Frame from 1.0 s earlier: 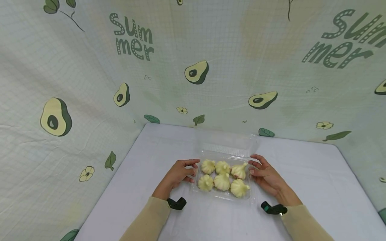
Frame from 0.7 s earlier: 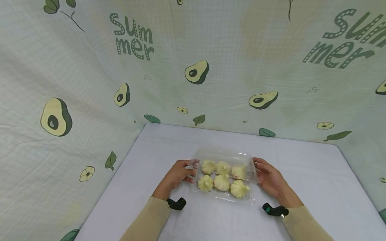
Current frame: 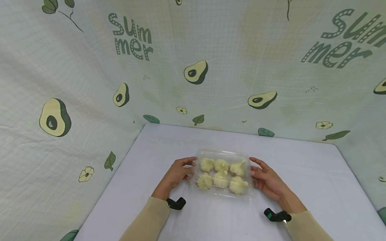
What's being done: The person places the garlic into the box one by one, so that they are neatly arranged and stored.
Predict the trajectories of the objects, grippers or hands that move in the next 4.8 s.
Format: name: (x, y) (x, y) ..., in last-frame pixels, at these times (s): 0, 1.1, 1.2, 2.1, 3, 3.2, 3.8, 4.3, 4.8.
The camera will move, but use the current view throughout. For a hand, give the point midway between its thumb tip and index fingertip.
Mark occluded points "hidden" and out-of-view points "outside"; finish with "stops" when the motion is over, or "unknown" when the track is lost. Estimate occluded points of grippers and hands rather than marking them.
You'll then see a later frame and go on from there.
left hand: (197, 165) (194, 162) (194, 161) (193, 179) (195, 187) stops
right hand: (253, 168) (252, 185) (252, 186) (250, 194) stops

